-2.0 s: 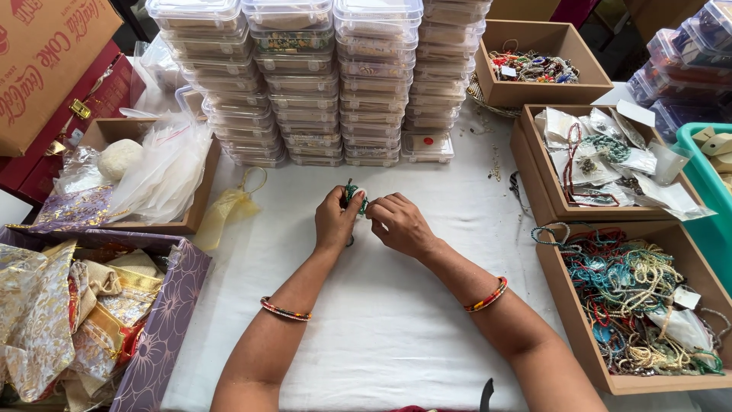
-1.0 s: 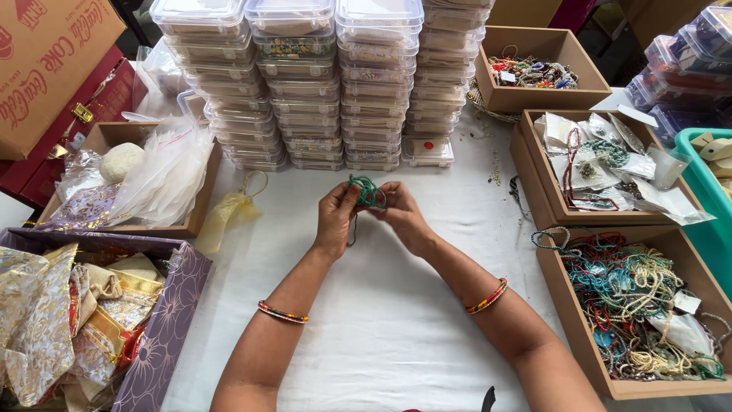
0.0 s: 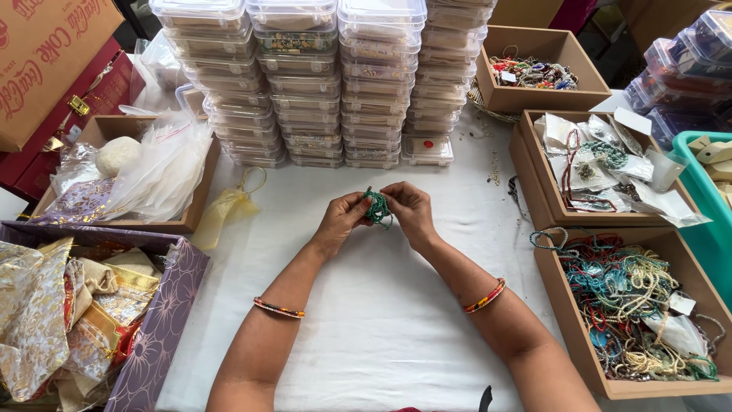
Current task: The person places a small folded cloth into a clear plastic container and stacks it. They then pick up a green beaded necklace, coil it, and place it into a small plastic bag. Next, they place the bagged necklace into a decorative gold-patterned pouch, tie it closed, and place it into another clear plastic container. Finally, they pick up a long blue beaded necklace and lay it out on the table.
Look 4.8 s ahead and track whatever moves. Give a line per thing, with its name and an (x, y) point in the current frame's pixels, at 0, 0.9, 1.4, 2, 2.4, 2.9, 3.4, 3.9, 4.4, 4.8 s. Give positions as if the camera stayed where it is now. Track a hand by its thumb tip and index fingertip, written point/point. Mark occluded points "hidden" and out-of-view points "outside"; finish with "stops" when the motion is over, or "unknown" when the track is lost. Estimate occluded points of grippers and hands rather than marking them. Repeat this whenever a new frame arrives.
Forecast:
green beaded necklace: (376, 207) (365, 204) (371, 204) (376, 203) (372, 204) (373, 209) (374, 206) (364, 199) (371, 200) (370, 203)
left hand: (369, 199)/(380, 202) (364, 196)/(369, 199) (367, 202)/(372, 202) (381, 208)/(377, 194) (367, 201)/(368, 197) (371, 201)/(371, 198) (369, 199)/(369, 189) (356, 189)/(359, 183) (364, 193)/(368, 186) (366, 194)/(367, 188)
right hand: (383, 196)/(381, 192) (368, 215)/(373, 208) (372, 208)/(371, 189) (384, 202)/(382, 194) (382, 200)/(378, 192) (380, 207)/(380, 200) (382, 195)/(374, 191) (380, 200)/(375, 196) (381, 199)/(378, 193) (379, 206)/(377, 195)

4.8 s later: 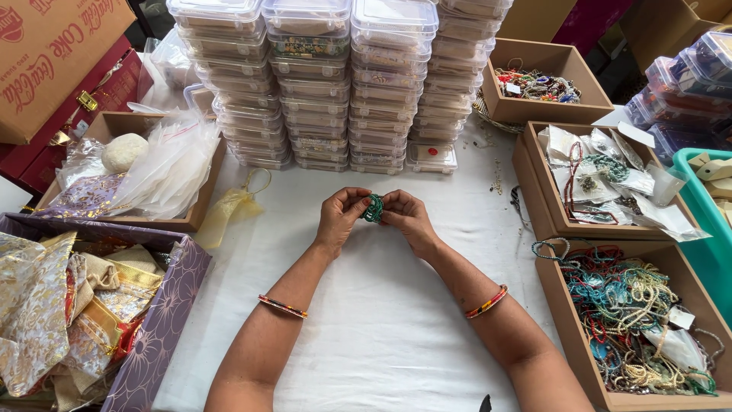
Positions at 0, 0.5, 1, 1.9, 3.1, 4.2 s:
small clear plastic bag: hidden hidden hidden hidden (190, 139) (289, 203)
left hand: (368, 200)/(370, 194) (356, 191)/(359, 185) (369, 201)/(371, 192) (371, 202)/(370, 197) (181, 131)/(180, 124) (339, 228)/(330, 216)

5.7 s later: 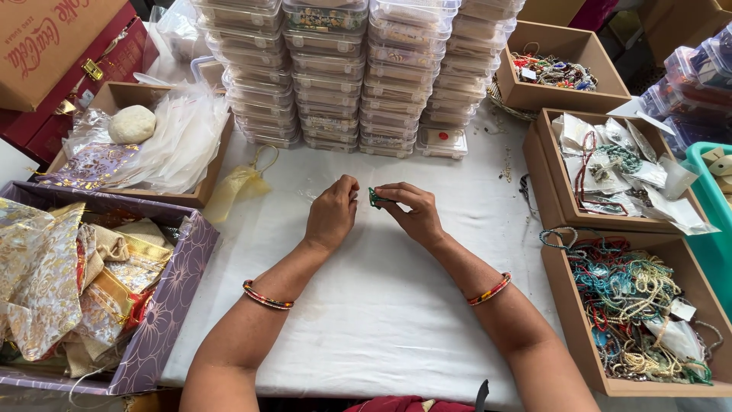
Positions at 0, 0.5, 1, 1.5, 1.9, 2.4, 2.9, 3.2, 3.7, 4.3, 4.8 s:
green beaded necklace: (375, 198) (364, 203) (368, 197) (365, 206) (381, 204) (373, 198) (380, 192) (397, 187) (379, 201) (362, 207) (368, 211)
small clear plastic bag: (326, 192) (353, 186) (357, 181) (372, 188) (377, 192) (373, 187) (376, 189) (380, 178) (383, 179) (374, 190) (366, 191)
left hand: (355, 199)/(355, 188) (368, 218)/(369, 197) (348, 195)/(361, 180) (360, 193)/(359, 171) (368, 203)/(369, 192) (359, 200)/(361, 194) (362, 198)/(366, 190) (359, 191)/(349, 166) (328, 180)/(351, 157) (355, 186)/(328, 150) (346, 175)/(349, 176)
right hand: (380, 203)/(376, 192) (374, 209)/(367, 202) (378, 204)/(374, 198) (378, 211)/(368, 208) (375, 209)/(384, 199) (369, 223)/(371, 207) (373, 214)/(373, 203) (398, 177)/(401, 173) (423, 168)/(422, 167) (399, 185)/(408, 181) (395, 189)/(390, 164)

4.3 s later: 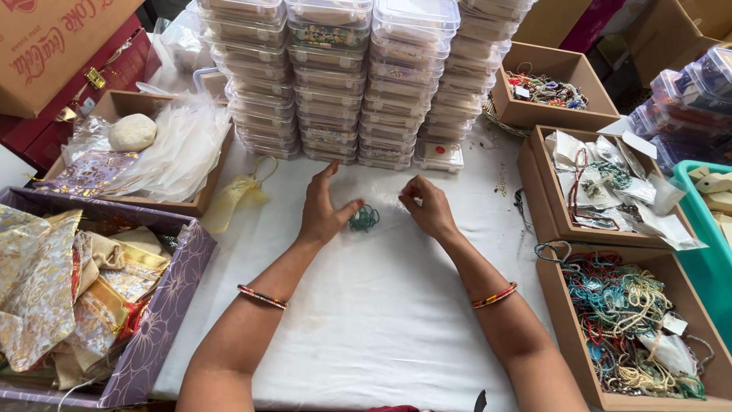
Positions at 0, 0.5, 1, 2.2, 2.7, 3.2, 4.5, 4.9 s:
green beaded necklace: (364, 217) (369, 222) (382, 222) (381, 211) (373, 218) stops
small clear plastic bag: (375, 200) (368, 201) (366, 208) (370, 206) (375, 201) (372, 213) (372, 217) (373, 219)
left hand: (358, 196)/(331, 160) (349, 185)/(351, 187) (349, 197)/(344, 177) (361, 210)/(364, 203) (362, 201)/(362, 202) (361, 204)/(367, 202) (353, 217)/(362, 214) (352, 213)/(357, 217)
right hand: (400, 196)/(409, 192) (397, 200)/(392, 175) (396, 192)/(415, 162) (386, 207)/(385, 205) (385, 203)/(378, 199) (391, 204)/(379, 193) (366, 248)/(376, 216) (361, 261)/(365, 205)

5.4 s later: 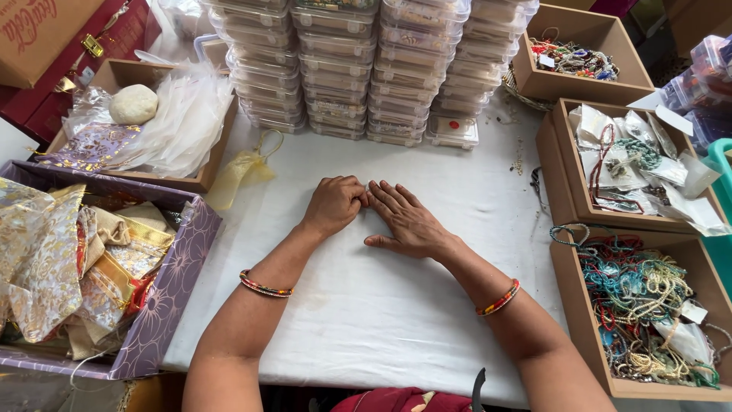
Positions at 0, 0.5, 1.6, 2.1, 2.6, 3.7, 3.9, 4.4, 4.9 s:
green beaded necklace: (381, 207) (382, 207) (380, 203) (377, 200) (378, 201) (378, 194) (377, 194) (385, 191) (386, 195)
beige drawstring pouch: hidden hidden hidden hidden (82, 208) (316, 178) (314, 179) (322, 188) (335, 179)
beige drawstring pouch: hidden hidden hidden hidden (78, 188) (334, 178) (334, 178) (333, 176) (336, 161)
left hand: (358, 197)/(361, 205) (370, 211)/(375, 189) (148, 200)/(125, 191) (109, 235)/(87, 203) (86, 166)/(57, 158) (358, 187)/(356, 179) (349, 189)/(348, 181) (360, 188)/(354, 183) (352, 184)/(354, 167)
right hand: (366, 244)/(369, 192) (386, 219)/(384, 202) (388, 215)/(383, 203) (387, 215)/(382, 201) (388, 217)/(382, 203) (388, 214)/(382, 200) (387, 214)/(382, 200) (400, 202)/(389, 194) (401, 212)/(390, 203)

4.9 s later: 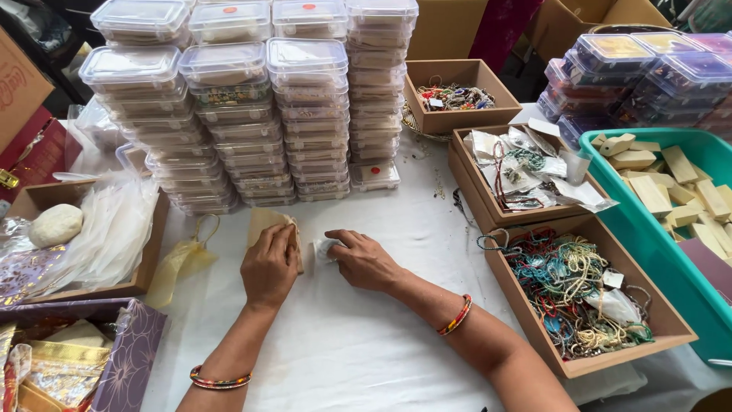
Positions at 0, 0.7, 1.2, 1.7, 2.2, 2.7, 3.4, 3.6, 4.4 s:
green beaded necklace: (327, 248) (332, 274) (343, 245) (344, 234) (350, 229) (351, 231) (347, 236) stops
small clear plastic bag: (324, 248) (328, 274) (339, 247) (341, 237) (348, 231) (348, 235) (345, 240) stops
beige drawstring pouch: (274, 246) (273, 259) (275, 256) (284, 258) (276, 250) (167, 289) (57, 235) (56, 271) (207, 358)
beige drawstring pouch: (274, 229) (314, 237) (314, 231) (295, 221) (229, 215) outside (55, 326) (70, 340) (70, 340)
left hand: (292, 247)/(290, 231) (312, 255)/(319, 240) (313, 254)/(319, 237) (292, 244)/(295, 221) (241, 232)/(247, 210) (80, 226)/(62, 218) (34, 261)/outside outside outside
right hand: (344, 261)/(333, 255) (341, 272)/(335, 267) (355, 243)/(352, 235) (352, 234)/(356, 226) (354, 226)/(358, 222) (354, 228)/(358, 224) (349, 233)/(354, 228) stops

